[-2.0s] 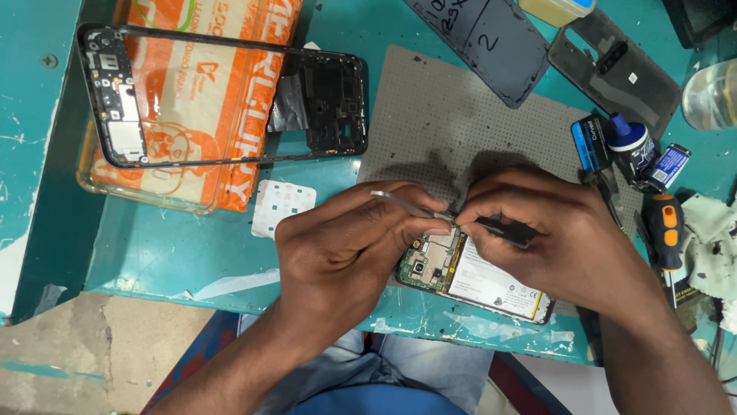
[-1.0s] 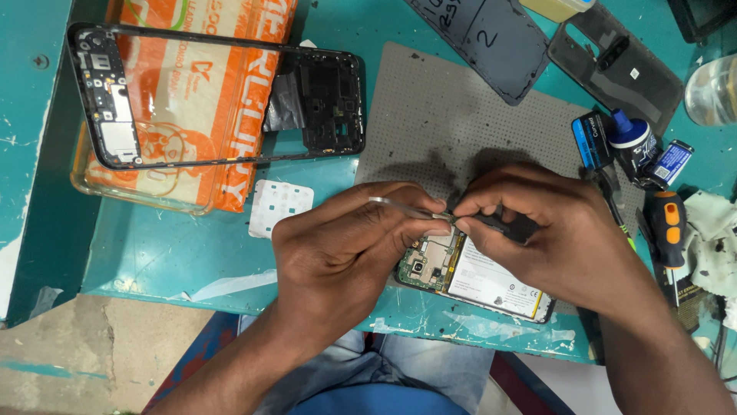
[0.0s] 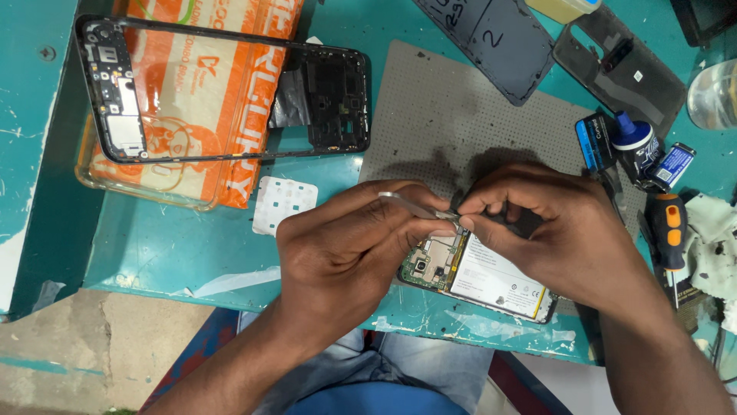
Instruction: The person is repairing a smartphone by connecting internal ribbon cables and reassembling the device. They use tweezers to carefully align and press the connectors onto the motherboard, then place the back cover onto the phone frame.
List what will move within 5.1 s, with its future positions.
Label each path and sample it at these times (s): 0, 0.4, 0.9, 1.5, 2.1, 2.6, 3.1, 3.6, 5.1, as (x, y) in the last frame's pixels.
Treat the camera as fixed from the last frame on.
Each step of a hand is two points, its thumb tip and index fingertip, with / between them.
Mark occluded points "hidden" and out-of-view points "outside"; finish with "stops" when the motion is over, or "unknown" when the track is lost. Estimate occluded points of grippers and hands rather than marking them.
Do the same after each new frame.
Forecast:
left hand: (428, 223)/(440, 212) (428, 223)/(439, 211) (421, 219)/(437, 206) (430, 223)/(426, 204) (433, 233)/(426, 214) (427, 231)/(426, 212) (428, 234)/(424, 213) (429, 231)/(430, 211) (415, 213)/(425, 207)
right hand: (467, 226)/(467, 207) (467, 224)/(466, 205) (470, 223)/(467, 202) (463, 225)/(468, 202) (465, 224)/(467, 206) (464, 227)/(463, 203) (467, 227)/(467, 203) (474, 229)/(471, 204) (481, 211)/(465, 200)

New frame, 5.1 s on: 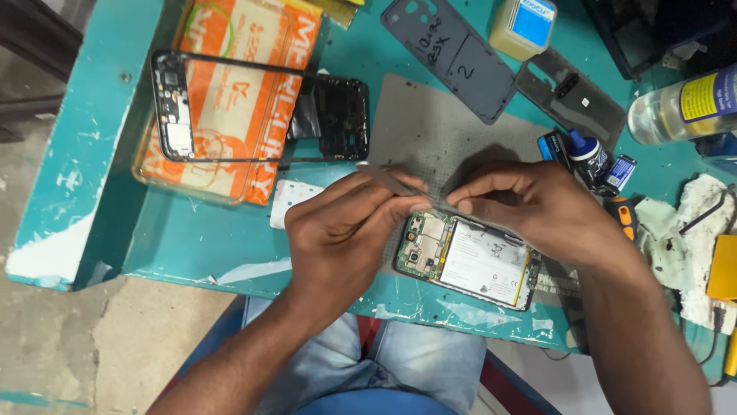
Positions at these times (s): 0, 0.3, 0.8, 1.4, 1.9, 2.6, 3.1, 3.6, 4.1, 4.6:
metal tweezers: (405, 193) (386, 181) (377, 166) (424, 77) (413, 66) (399, 54) stops
left hand: (411, 199)/(418, 194) (408, 193)/(405, 174) (399, 181)/(396, 156) (439, 66)/(428, 59) (421, 53)/(404, 49) (440, 210)/(436, 194) (424, 219)/(424, 198) (422, 214)/(423, 191) (423, 210)/(424, 187) (418, 215)/(415, 192)
right hand: (467, 210)/(454, 202) (478, 211)/(464, 201) (481, 212)/(463, 201) (491, 206)/(476, 194) (495, 242)/(486, 215) (468, 257)/(462, 222) (457, 259)/(459, 223) (453, 254)/(455, 220) (457, 278)/(457, 222) (462, 300)/(476, 227)

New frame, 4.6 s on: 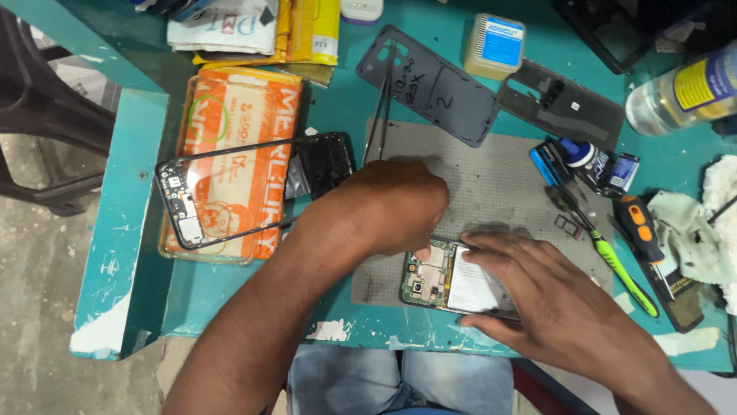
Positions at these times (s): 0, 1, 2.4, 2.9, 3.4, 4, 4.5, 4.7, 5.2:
opened smartphone with exposed battery: (472, 279) (506, 292) (435, 227) (438, 232) stops
left hand: (418, 250)/(414, 229) (485, 294)/(529, 269) (478, 162)/(469, 155) (488, 173)/(479, 165) (485, 180)/(475, 171) stops
right hand: (468, 327)/(471, 257) (536, 331)/(542, 241) (483, 228)/(472, 219) (487, 245)/(477, 239) (486, 250)/(477, 241) stops

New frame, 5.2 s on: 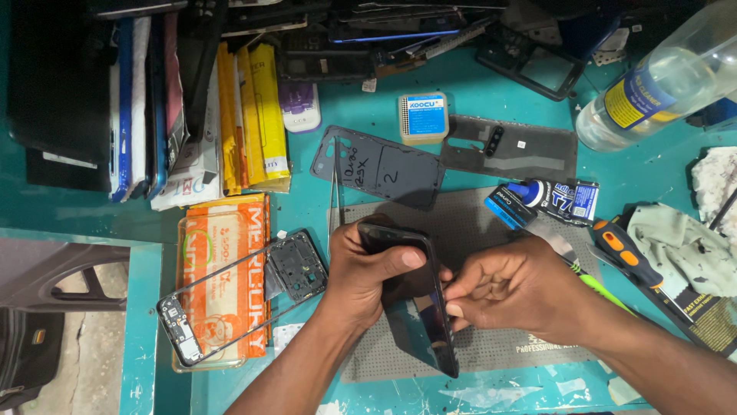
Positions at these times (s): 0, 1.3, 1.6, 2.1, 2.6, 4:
left hand: (421, 255)/(416, 243) (424, 253)/(417, 241) (423, 250)/(416, 242) (422, 251)/(416, 240) (421, 252)/(415, 241) (421, 244)/(416, 228)
right hand: (460, 307)/(451, 301) (461, 305)/(453, 298) (461, 306)/(457, 299) (463, 305)/(457, 297) (464, 302)/(458, 296) (462, 291)/(457, 285)

